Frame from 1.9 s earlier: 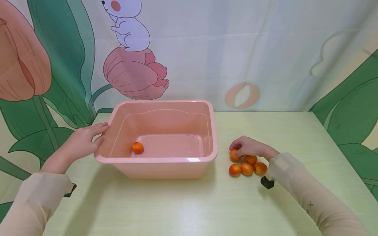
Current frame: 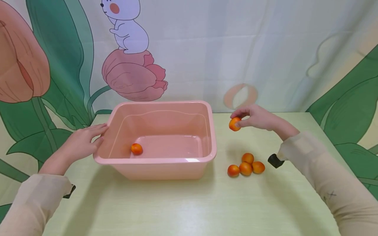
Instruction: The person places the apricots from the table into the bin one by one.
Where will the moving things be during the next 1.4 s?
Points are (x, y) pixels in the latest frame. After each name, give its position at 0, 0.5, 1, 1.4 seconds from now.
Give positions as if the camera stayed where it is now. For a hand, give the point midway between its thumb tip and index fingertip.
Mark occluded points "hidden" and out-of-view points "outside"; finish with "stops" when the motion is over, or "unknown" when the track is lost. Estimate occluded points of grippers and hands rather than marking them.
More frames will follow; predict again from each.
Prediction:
orange-red apricot: (235, 124) (231, 116) (220, 107) (211, 104)
right hand: (229, 122) (226, 114) (216, 106) (207, 104)

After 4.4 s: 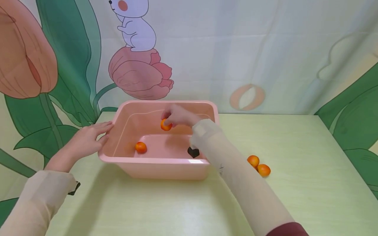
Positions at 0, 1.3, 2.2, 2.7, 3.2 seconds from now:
orange-red apricot: (166, 125) (167, 140) (161, 152) stops
right hand: (165, 124) (164, 138) (163, 137) (163, 132) (169, 124)

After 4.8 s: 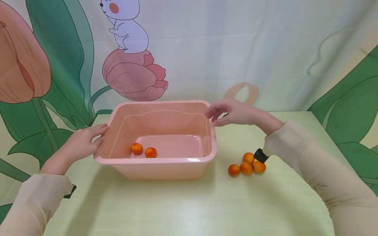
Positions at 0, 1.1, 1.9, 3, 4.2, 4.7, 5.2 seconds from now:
orange-red apricot: (249, 158) (249, 158) (249, 158) (248, 158) (248, 150) (249, 141) (250, 133)

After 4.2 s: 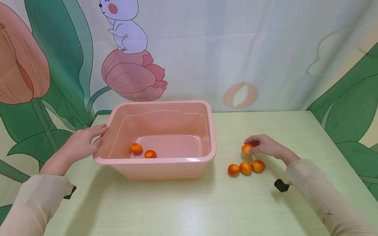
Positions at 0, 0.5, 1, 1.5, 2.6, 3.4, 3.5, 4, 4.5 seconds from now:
orange-red apricot: (247, 149) (248, 141) (249, 133) (245, 127) (225, 111) (205, 105) (203, 105) (191, 107) (178, 109)
right hand: (241, 145) (242, 138) (242, 131) (238, 125) (220, 110) (203, 106) (200, 106) (190, 108) (178, 109)

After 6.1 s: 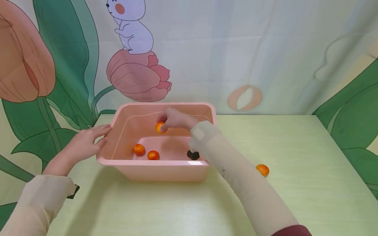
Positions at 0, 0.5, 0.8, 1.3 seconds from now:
orange-red apricot: (161, 127) (160, 135) (161, 139) (165, 143)
right hand: (161, 128) (160, 134) (161, 137) (163, 142)

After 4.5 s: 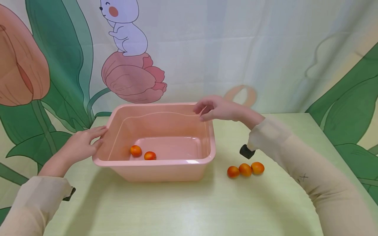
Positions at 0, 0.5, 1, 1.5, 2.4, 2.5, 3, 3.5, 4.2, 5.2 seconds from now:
orange-red apricot: (233, 172) (233, 172) (233, 172) (233, 172) (233, 172) (233, 172) (232, 171) (232, 168) (231, 160) (235, 140)
right hand: (197, 116) (213, 118) (222, 128) (222, 143) (222, 157) (223, 158) (224, 163) (225, 163) (225, 156) (230, 139)

